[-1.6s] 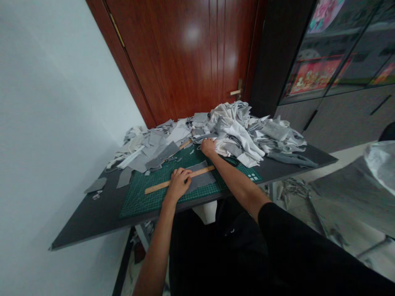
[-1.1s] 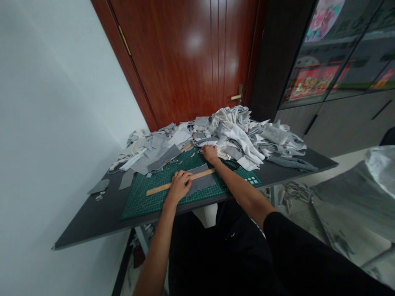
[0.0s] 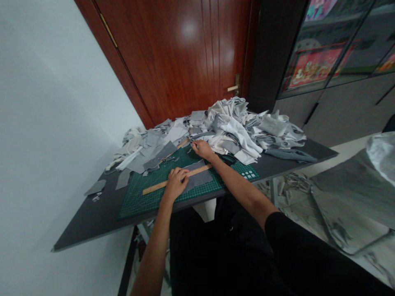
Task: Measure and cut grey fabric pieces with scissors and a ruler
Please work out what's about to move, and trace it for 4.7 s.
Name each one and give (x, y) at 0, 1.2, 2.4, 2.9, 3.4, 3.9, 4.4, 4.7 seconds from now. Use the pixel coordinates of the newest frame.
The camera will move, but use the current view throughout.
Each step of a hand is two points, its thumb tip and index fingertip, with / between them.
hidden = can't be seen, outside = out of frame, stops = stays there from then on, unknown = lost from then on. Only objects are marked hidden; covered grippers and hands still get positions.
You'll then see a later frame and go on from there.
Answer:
small pink tailor's chalk: hidden (193, 171) (191, 172) (195, 170) (206, 168) (209, 167) (208, 165) (212, 166)
right hand: (192, 145)/(191, 147) (191, 172)/(190, 172) (191, 174)/(191, 174) (194, 173)/(195, 174) (204, 169)/(204, 170) (208, 167)/(207, 168) (208, 166)/(207, 167) (211, 166)/(211, 167)

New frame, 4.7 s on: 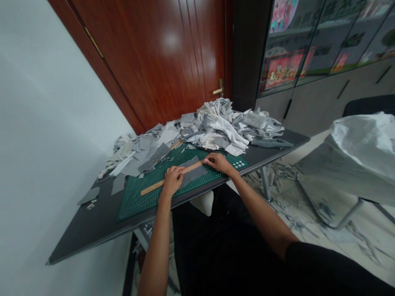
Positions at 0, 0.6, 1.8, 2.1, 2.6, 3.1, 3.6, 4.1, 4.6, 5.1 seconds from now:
small pink tailor's chalk: (206, 161) (205, 161) (206, 162) (206, 161) (194, 165) (175, 175) (175, 176) (185, 171) (196, 165) (194, 166)
left hand: (181, 173)/(184, 169) (180, 173)/(185, 169) (165, 181)/(169, 175) (170, 185)/(171, 174) (170, 185)/(173, 176) (170, 186)/(174, 176) (170, 186)/(174, 177) (170, 186)/(175, 177) (171, 186)/(174, 178) (163, 183)/(167, 176)
right hand: (204, 161)/(204, 162) (204, 161)/(203, 163) (204, 161)/(203, 162) (204, 161)/(203, 162) (192, 164)/(191, 165) (175, 176)/(174, 177) (176, 177)/(176, 179) (185, 172)/(184, 174) (194, 167)/(196, 170) (192, 166)/(191, 168)

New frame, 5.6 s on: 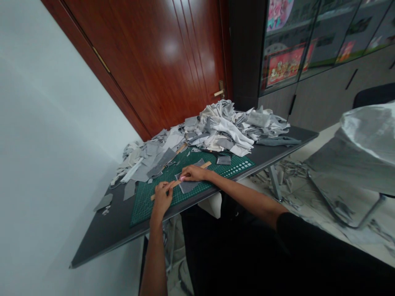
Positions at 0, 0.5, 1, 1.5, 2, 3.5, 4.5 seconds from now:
small pink tailor's chalk: (182, 178) (179, 181) (182, 179) (193, 173) (202, 169) hidden hidden
right hand: (181, 180)/(181, 181) (178, 183)/(178, 184) (182, 181)/(182, 182) (193, 174)/(192, 176) (202, 169)/(200, 171) (210, 159)/(207, 151) (212, 160)/(208, 154)

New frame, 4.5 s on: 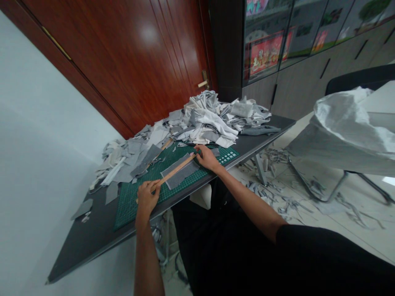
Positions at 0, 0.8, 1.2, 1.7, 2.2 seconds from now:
wooden ruler: (169, 175) (169, 175) (170, 176) (170, 176) (158, 175)
small pink tailor's chalk: hidden hidden (194, 156) (193, 155) (177, 150)
left hand: (158, 185)/(160, 181) (158, 185)/(160, 181) (159, 185)/(161, 182) (158, 184)/(161, 182) (149, 185)/(152, 183)
right hand: (197, 155)/(193, 149) (193, 161)/(189, 159) (195, 157)/(190, 153) stops

